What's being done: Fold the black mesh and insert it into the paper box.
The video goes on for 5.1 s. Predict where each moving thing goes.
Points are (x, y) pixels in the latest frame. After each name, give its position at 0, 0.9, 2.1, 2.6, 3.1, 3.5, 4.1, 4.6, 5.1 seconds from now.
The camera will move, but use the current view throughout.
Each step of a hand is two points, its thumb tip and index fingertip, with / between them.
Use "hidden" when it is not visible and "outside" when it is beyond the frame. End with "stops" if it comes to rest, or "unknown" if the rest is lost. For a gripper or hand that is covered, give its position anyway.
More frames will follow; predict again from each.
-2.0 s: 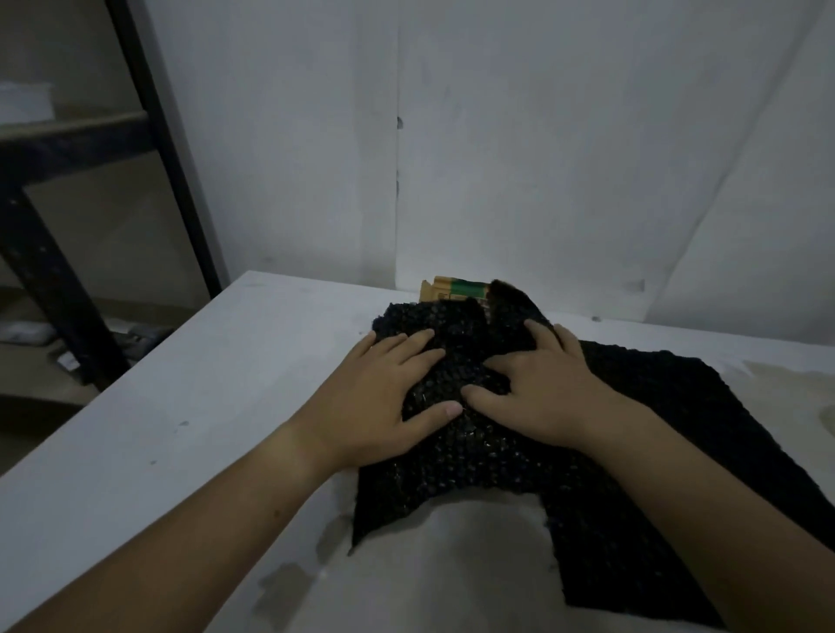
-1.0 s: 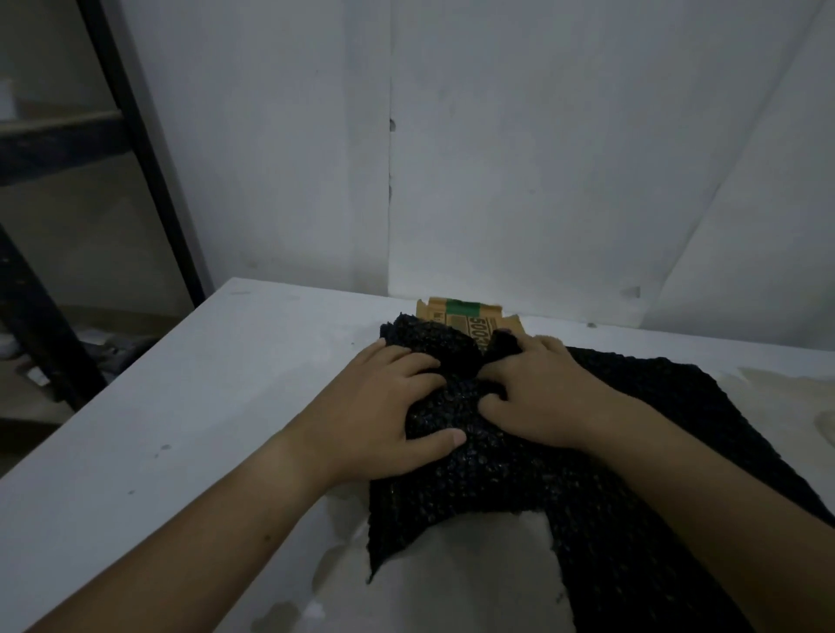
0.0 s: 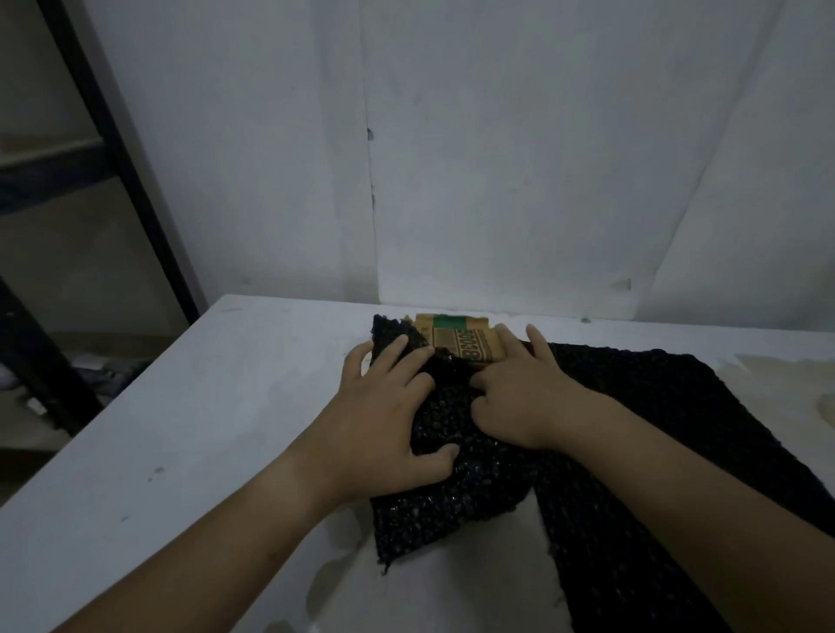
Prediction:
left hand: (458, 450)/(435, 395) (418, 378)/(439, 365) (448, 394)/(424, 407) (426, 376)/(429, 357) (419, 375)/(435, 352) (430, 389)/(440, 383) (431, 393)/(437, 393) (438, 387)/(443, 363) (417, 445)/(411, 381)
right hand: (472, 398)/(468, 390) (474, 393)/(447, 367) (486, 393)/(476, 381) (471, 393)/(465, 388) (514, 411)/(514, 386) (466, 414)/(509, 438) (538, 461)/(492, 433) (508, 464)/(493, 421) (505, 466)/(483, 437)

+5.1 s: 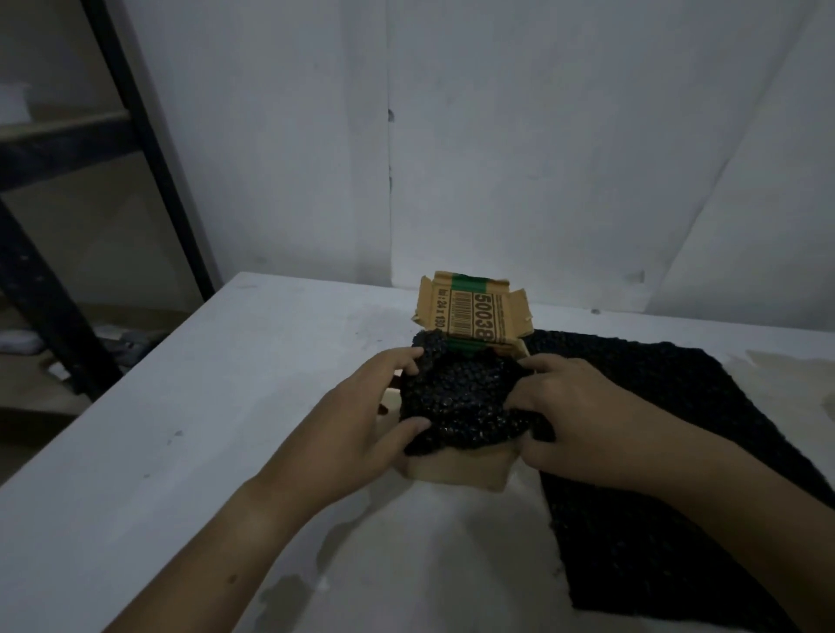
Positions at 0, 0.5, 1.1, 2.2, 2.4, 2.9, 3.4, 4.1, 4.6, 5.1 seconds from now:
black mesh sheet: (466, 395) (466, 383) (459, 378) (466, 380) (473, 378) (464, 376) (465, 368) (461, 386) stops
left hand: (429, 416)/(425, 355) (446, 359)/(436, 358) (420, 394)/(427, 408) (428, 401)/(438, 349) (426, 393)/(417, 387) (424, 352)/(434, 330) (422, 380)/(433, 349) (414, 386)/(416, 385) (476, 354)/(457, 358) (430, 394)/(425, 374)
right hand: (512, 441)/(491, 414) (500, 430)/(503, 432) (494, 457)/(488, 414) (493, 439)/(473, 389) (493, 436)/(497, 388) (493, 446)/(502, 396) (464, 377)/(468, 342) (468, 417)/(468, 376) (481, 404)/(471, 371) (494, 414)/(496, 374)

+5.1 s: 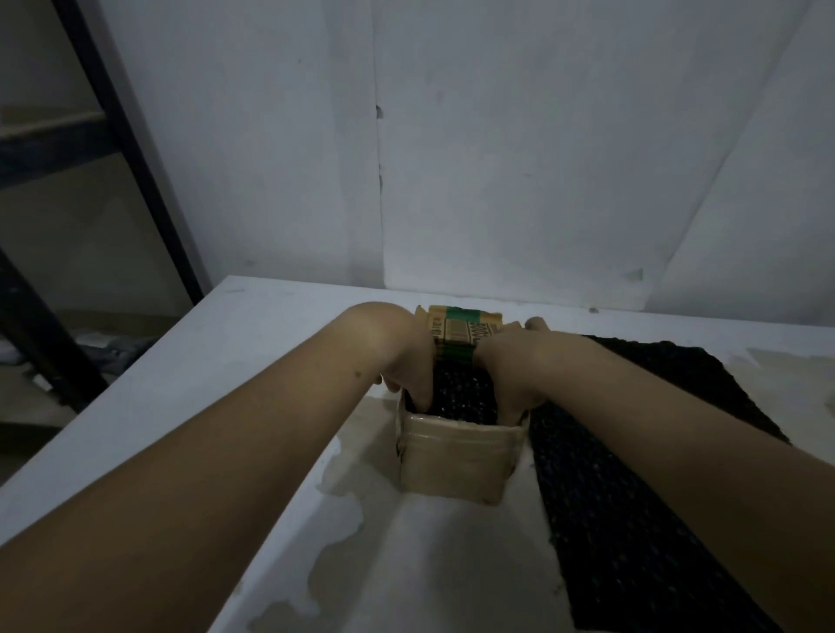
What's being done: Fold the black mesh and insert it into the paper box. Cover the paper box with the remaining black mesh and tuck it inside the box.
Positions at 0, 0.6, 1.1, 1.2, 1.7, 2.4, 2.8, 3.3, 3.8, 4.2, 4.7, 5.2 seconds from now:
black mesh sheet: (462, 394) (481, 397) (482, 391) (480, 389) (479, 388) (480, 393) (480, 393) (480, 393) (480, 393) hidden hidden hidden
black mesh sheet: (665, 457) (665, 457) (665, 457) (665, 457) (665, 457) (665, 457) (665, 457) (682, 460) (683, 420) (532, 335) (442, 429) (472, 415)
left hand: (425, 404)/(419, 382) (458, 422)/(451, 371) (443, 410)/(437, 371) (443, 408)/(440, 369) (445, 413)/(439, 382) (436, 387)/(439, 373) (634, 562)/(645, 523) (599, 536)/(600, 465) (712, 412)/(641, 360) (487, 283)/(477, 217) (302, 439)/(266, 373) (450, 396)/(446, 337)
right hand: (491, 424)/(492, 382) (522, 426)/(481, 360) (526, 395)/(492, 365) (519, 404)/(505, 369) (517, 390)/(499, 353) (550, 396)/(514, 359) (672, 567)/(656, 490) (673, 569)/(685, 538) (760, 465)/(748, 482) (625, 412)/(608, 366) (503, 407)/(501, 350) (510, 375)/(495, 349)

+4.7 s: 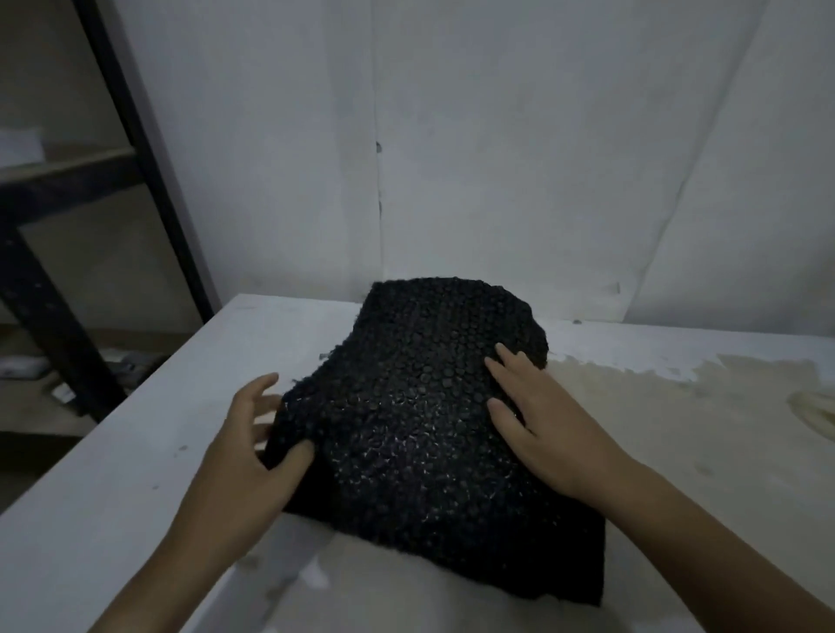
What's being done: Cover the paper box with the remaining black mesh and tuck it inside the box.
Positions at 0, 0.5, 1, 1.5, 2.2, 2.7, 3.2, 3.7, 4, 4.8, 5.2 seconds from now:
black mesh sheet: (437, 424) (464, 414) (460, 407) (473, 403) (474, 407) (464, 392) (460, 393) (459, 391) (459, 386) (459, 371) (462, 369)
left hand: (315, 428)/(284, 371) (443, 391)/(439, 342) (449, 383)/(442, 364) (451, 388)/(425, 402) (449, 384)/(434, 395) (452, 399)/(436, 349) (444, 395)/(426, 351) (451, 430)/(438, 412) (447, 401)/(437, 414) (417, 391)/(413, 394) (438, 396)/(436, 407)
right hand: (488, 400)/(487, 352) (494, 373)/(483, 353) (469, 374)/(463, 369) (504, 377)/(505, 387) (500, 388)/(508, 389) (513, 448)/(509, 424) (494, 455)/(475, 408) (494, 438)/(483, 397) (541, 427)/(517, 405) (533, 389)/(504, 381) (510, 431)/(538, 426)

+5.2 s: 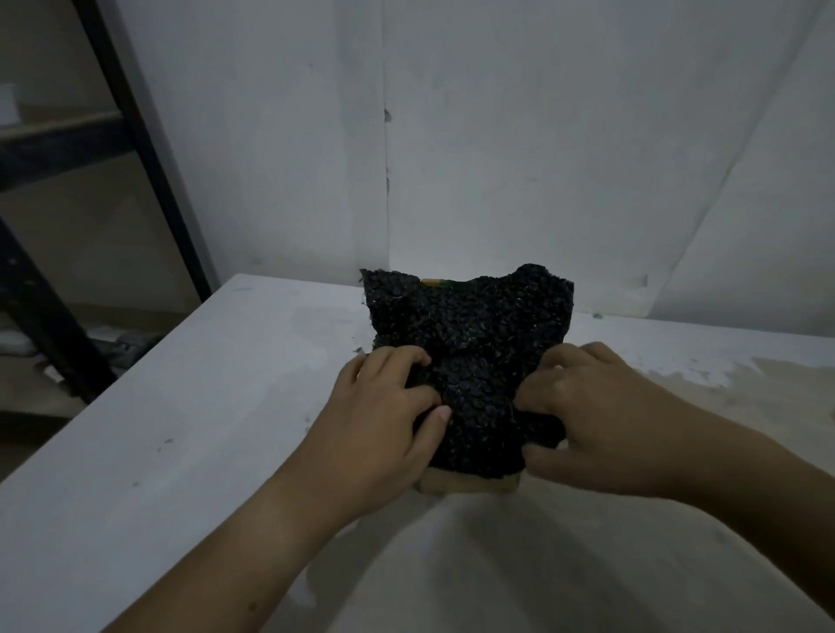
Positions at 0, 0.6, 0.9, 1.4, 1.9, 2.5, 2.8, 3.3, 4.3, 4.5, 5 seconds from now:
black mesh sheet: (472, 369) (467, 367) (459, 367) (463, 369) (459, 371) (463, 383) (463, 382) (466, 395) (468, 409) stops
left hand: (445, 403)/(442, 411) (445, 402)/(434, 419) (444, 403)/(437, 423) (443, 405)/(435, 423) (441, 406)/(436, 422) (439, 403)/(437, 420) (437, 357)/(396, 290) (424, 345)/(436, 355) (454, 369)/(426, 389) (451, 369)/(437, 384) (453, 368)/(440, 375)
right hand: (527, 448)/(558, 441) (522, 380)/(513, 352) (497, 366)/(522, 397) (505, 348)/(510, 322) (484, 370)/(497, 391) (483, 360)/(467, 358) (498, 356)/(490, 351) (497, 368)/(481, 316) (502, 373)/(457, 332) (492, 373)/(447, 347) (503, 363)/(497, 368)

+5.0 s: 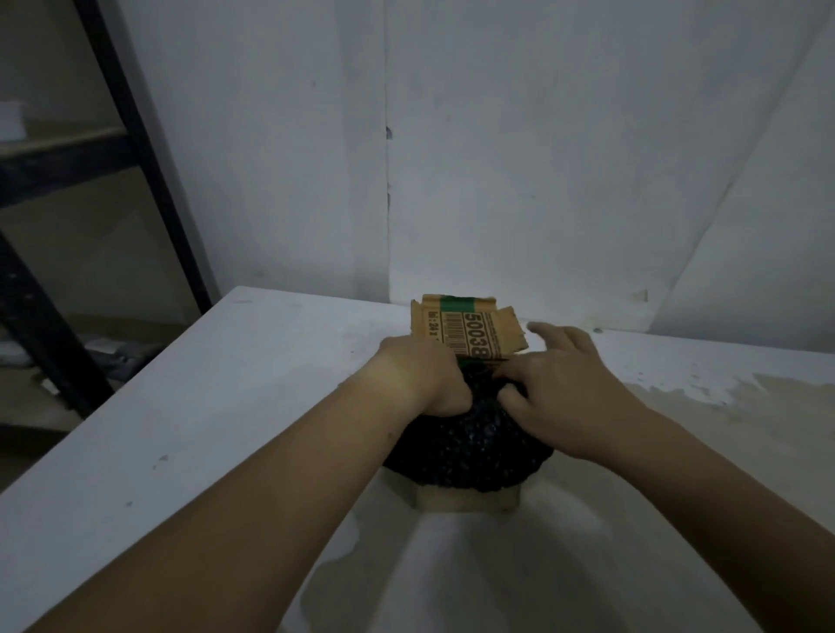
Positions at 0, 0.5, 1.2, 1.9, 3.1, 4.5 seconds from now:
black mesh sheet: (470, 431) (464, 429) (470, 425) (481, 421) (475, 413) (462, 399)
left hand: (453, 387)/(439, 394) (411, 426)/(398, 357) (413, 410)/(434, 397) (469, 419)/(432, 420) (433, 444)/(433, 460) (427, 420)/(423, 425)
right hand: (503, 383)/(497, 387) (559, 434)/(565, 396) (520, 434)/(541, 452) (496, 483)/(501, 414) (518, 491)/(520, 478) (470, 424)/(487, 425)

